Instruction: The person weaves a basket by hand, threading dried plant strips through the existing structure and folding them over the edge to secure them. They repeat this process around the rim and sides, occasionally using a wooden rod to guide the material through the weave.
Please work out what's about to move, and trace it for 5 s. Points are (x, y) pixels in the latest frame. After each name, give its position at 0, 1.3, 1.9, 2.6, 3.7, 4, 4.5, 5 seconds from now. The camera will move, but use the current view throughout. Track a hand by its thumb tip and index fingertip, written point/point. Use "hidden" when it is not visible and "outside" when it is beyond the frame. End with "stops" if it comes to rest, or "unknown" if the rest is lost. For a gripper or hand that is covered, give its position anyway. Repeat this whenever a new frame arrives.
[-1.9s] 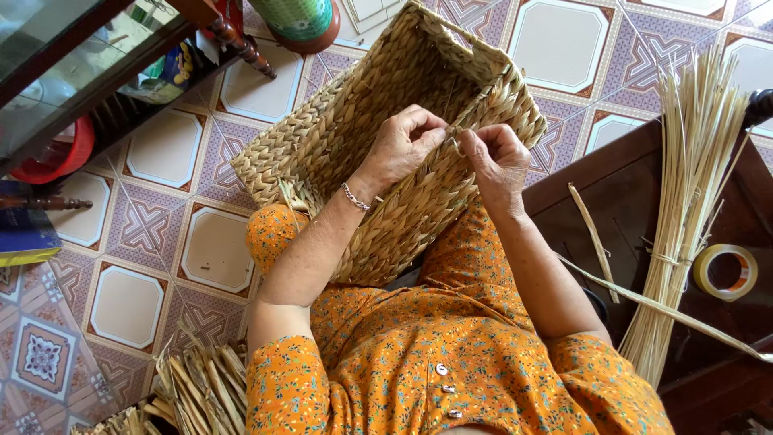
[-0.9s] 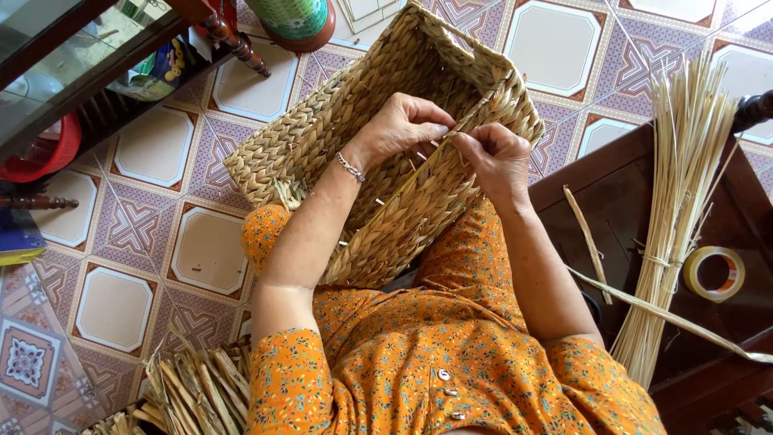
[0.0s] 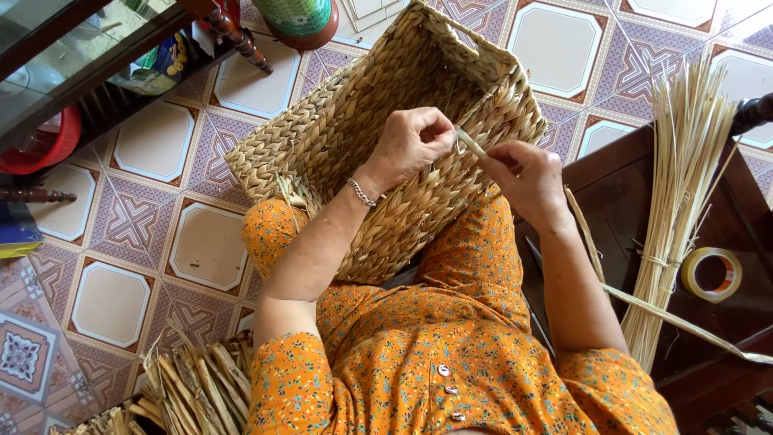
flat dried weaving strip: (471, 144) (411, 180) (408, 176) (318, 78) (427, 110) (452, 109) (468, 92) (480, 91)
left hand: (453, 134)/(450, 134) (440, 108)/(448, 138) (409, 99)/(434, 115) (271, 48)/(243, 35) (431, 125)/(429, 112) (445, 133)/(445, 115) (442, 132)/(444, 117) (445, 123)/(457, 114)
right hand: (483, 161)/(488, 155) (461, 141)/(465, 142) (471, 143)/(522, 88) (452, 136)/(469, 126) (459, 147)/(461, 140) stops

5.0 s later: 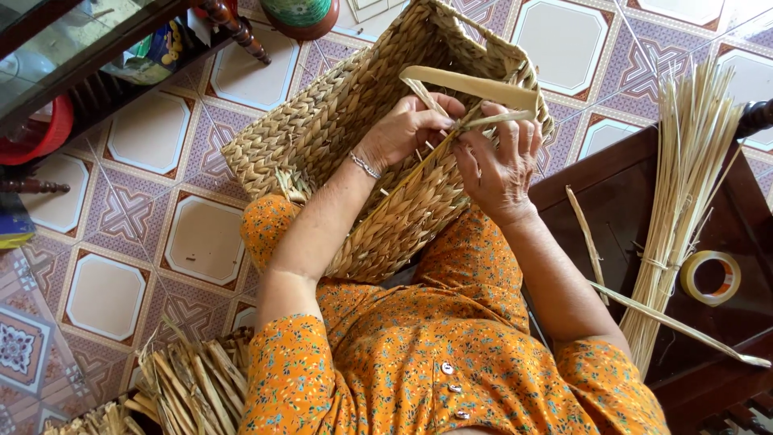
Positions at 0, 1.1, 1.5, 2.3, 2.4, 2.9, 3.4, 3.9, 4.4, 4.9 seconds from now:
flat dried weaving strip: (483, 88) (497, 100) (498, 91) (504, 85) (506, 90) (501, 74) (507, 85) (514, 105) (481, 196) (496, 204)
left hand: (447, 120)/(458, 111) (456, 124)/(453, 130) (456, 123)/(455, 127) (455, 120)/(460, 126) (454, 120)/(460, 128) (452, 121)/(456, 127) (456, 121)/(459, 130) (455, 127)/(440, 113) (460, 128)/(443, 76) (454, 130)/(454, 124)
right hand: (456, 147)/(464, 135) (455, 149)/(461, 143) (455, 144)/(463, 139) (454, 146)/(462, 138) (452, 145)/(459, 136) (455, 129)/(471, 129) (460, 146)/(469, 144) (467, 162)/(471, 166) (520, 276)/(527, 275) (553, 274)/(542, 248)

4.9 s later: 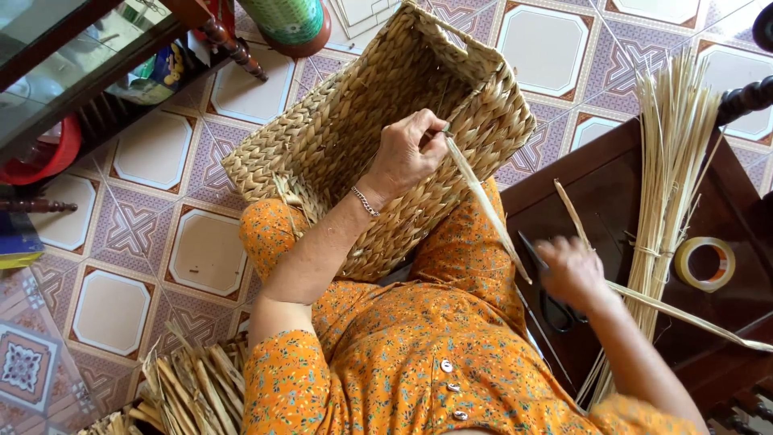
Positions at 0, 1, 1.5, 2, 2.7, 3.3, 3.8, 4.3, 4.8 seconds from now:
flat dried weaving strip: (486, 203) (462, 205) (481, 219) (480, 222) (366, 169) (322, 100) (323, 80) (338, 95) (363, 82)
left hand: (440, 132)/(440, 126) (437, 143)/(436, 131) (442, 143)/(437, 141) (439, 140)/(432, 140) (383, 103)/(396, 109) (289, 77)/(237, 60) (299, 84)/(331, 102) (413, 137)/(414, 119) (422, 136)/(426, 121)
right hand: (550, 270)/(538, 245) (460, 213)/(471, 225) (479, 216)/(488, 229) (480, 228)/(489, 242) (444, 137)/(444, 115) (456, 158)/(427, 152) (457, 156)/(431, 152) (452, 160)/(430, 151) (450, 169)/(436, 150)

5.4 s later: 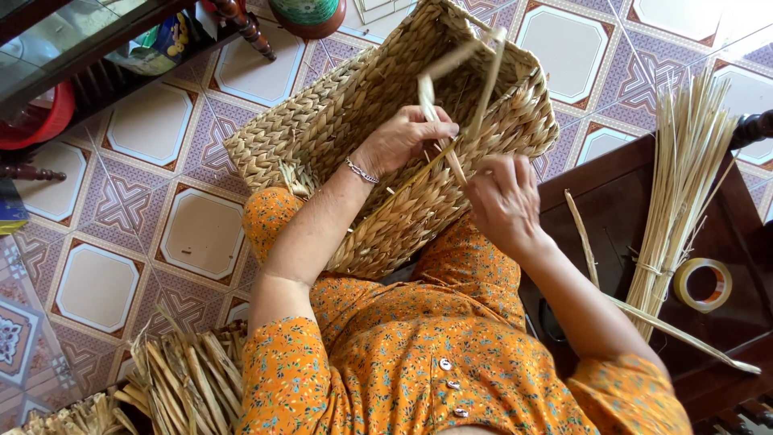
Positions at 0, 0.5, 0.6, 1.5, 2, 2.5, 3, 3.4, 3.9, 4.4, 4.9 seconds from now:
flat dried weaving strip: (449, 60) (493, 214) (490, 214) (479, 231) (459, 241) (429, 173) (364, 71) (345, 78) (407, 107) (431, 106) (467, 160)
left hand: (448, 125)/(451, 129) (453, 137)/(459, 128) (452, 139)/(456, 133) (451, 159)/(454, 126) (450, 171)/(450, 156) (425, 110)/(433, 110) (346, 41)/(299, 12) (296, 36)/(291, 37) (424, 115)/(429, 113) (444, 134)/(448, 121) (441, 136)/(455, 112)
right hand: (464, 184)/(474, 184) (541, 301)/(535, 292) (533, 292)/(533, 288) (465, 199)/(458, 214) (462, 131)/(462, 116) (464, 137)/(459, 121) (458, 155)/(457, 150) (467, 155)/(451, 145) (468, 159)/(452, 145) (457, 158)/(463, 144) (468, 182)/(472, 172)

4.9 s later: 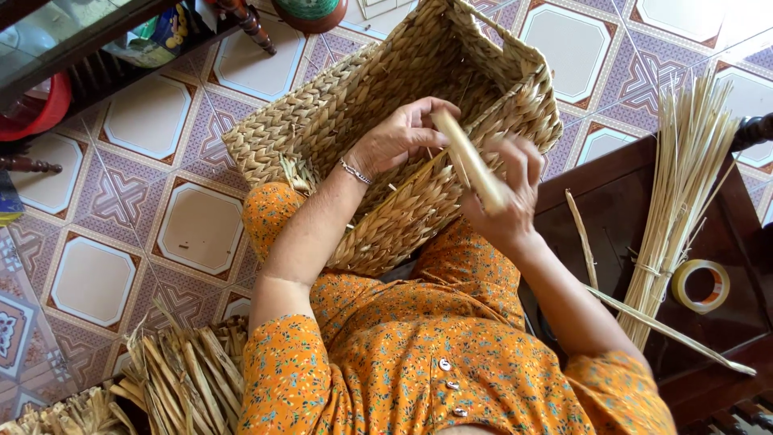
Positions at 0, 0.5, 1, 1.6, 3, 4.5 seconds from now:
flat dried weaving strip: (469, 160) (484, 214) (487, 205) (470, 229) (352, 94) (413, 68)
left hand: (443, 135)/(458, 111) (444, 145)/(452, 132) (449, 151)/(448, 146) (449, 153)/(448, 143) (331, 90)/(331, 70) (434, 131)/(444, 123)
right hand: (469, 182)/(473, 172) (520, 297)/(524, 293) (482, 202)/(480, 182) (455, 210)/(471, 226) (467, 165)/(445, 147) (446, 160)/(452, 155)

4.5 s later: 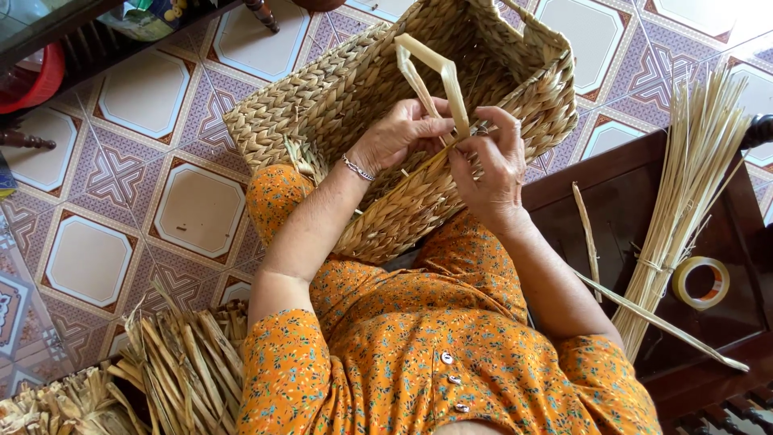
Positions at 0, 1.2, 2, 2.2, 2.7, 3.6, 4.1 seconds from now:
flat dried weaving strip: (429, 56) (485, 219) (432, 203) (376, 144) (373, 88) (387, 96) (398, 86)
left hand: (446, 123)/(457, 114) (455, 151)/(452, 146) (446, 143)/(443, 142) (428, 119)/(430, 125) (363, 76)/(315, 25) (424, 134)/(428, 117) (438, 139)/(443, 114)
right hand: (458, 153)/(464, 148) (478, 201)/(473, 197) (461, 176)/(468, 184) (480, 141)/(477, 116) (469, 167)/(443, 152) stops

